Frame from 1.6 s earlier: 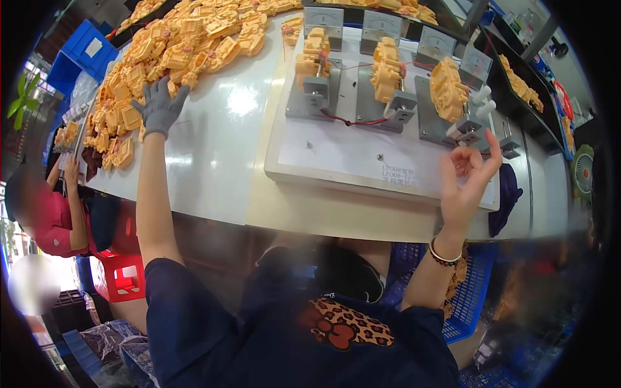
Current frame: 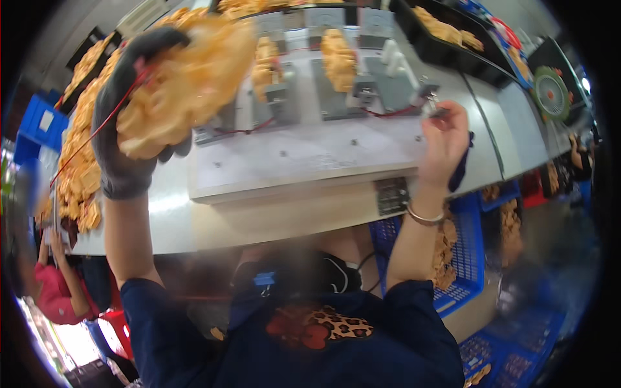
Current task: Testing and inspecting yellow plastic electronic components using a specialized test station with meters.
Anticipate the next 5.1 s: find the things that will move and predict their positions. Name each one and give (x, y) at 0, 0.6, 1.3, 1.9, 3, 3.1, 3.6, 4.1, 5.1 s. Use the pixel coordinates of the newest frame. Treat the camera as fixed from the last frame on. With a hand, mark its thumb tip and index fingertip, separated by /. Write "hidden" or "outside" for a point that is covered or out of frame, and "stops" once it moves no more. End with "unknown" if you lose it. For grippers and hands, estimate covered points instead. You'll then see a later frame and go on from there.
yellow plastic gearbox component: (186, 85) (404, 80) (404, 64) stops
left hand: (130, 86)/(144, 39) (420, 70)/(408, 65) (210, 155)/(204, 159) (235, 166)/(226, 175) (231, 165)/(225, 159) (229, 167)/(224, 161) stops
right hand: (423, 119)/(437, 100) (421, 130)/(433, 107) (418, 136)/(424, 141) (369, 143)/(377, 142) (363, 146)/(373, 137) (363, 146)/(374, 137) (364, 148)/(373, 141) (365, 148)/(374, 141) (443, 149)/(447, 141)

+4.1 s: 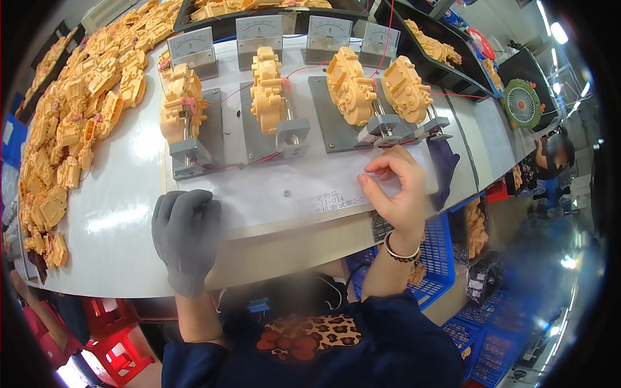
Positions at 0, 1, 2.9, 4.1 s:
right hand: (363, 178)/(372, 170) (424, 164)/(428, 156) (425, 171)/(433, 161) (431, 152)/(430, 164)

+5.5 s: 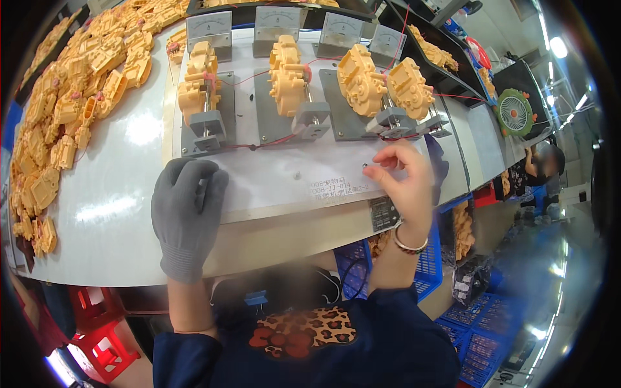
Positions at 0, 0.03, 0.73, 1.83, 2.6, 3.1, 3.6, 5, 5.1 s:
right hand: (363, 168)/(379, 164) (363, 168)/(377, 163) (410, 157)/(418, 159) (378, 155)/(382, 160) (377, 152)/(383, 147) (374, 153)/(378, 147) (375, 154)/(379, 146) (388, 141)/(378, 142) (389, 140)/(379, 142)

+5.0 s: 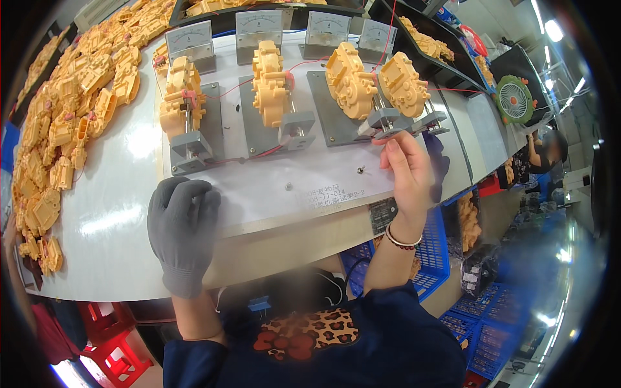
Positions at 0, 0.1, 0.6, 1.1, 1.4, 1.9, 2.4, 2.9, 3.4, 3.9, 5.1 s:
right hand: (387, 142)/(376, 144) (388, 142)/(377, 144) (388, 134)/(373, 141) (390, 135)/(375, 144) (386, 136)/(373, 143) (391, 135)/(373, 141) (392, 136)/(372, 144) (384, 141)/(371, 146) (387, 137)/(370, 146) (389, 136)/(361, 149) (389, 136)/(360, 152)

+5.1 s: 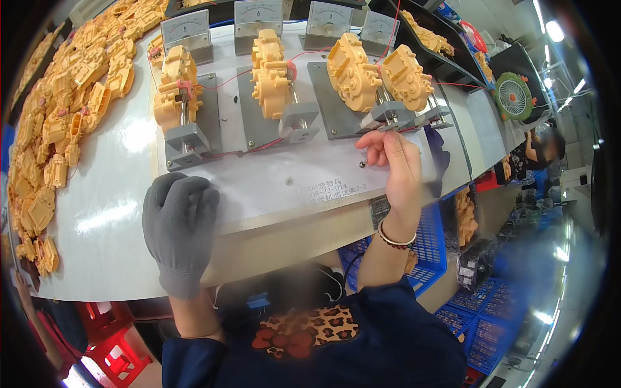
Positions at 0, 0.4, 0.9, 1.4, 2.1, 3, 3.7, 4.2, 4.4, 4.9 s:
right hand: (391, 129)/(362, 146) (394, 127)/(361, 147) (394, 130)/(364, 145) (390, 131)/(364, 148) (380, 152)/(372, 153) (410, 154)/(416, 149) (304, 198)/(305, 196) (294, 176)/(299, 179) stops

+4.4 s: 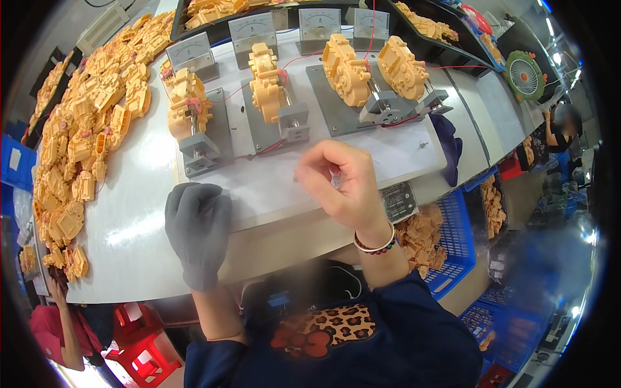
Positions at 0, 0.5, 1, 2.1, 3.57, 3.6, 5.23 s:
right hand: (300, 173)/(305, 176) (299, 171)/(304, 174) (298, 170)/(304, 173) (300, 183)/(305, 168) (302, 180)/(304, 176) (303, 181)/(304, 177) (370, 161)/(372, 153)

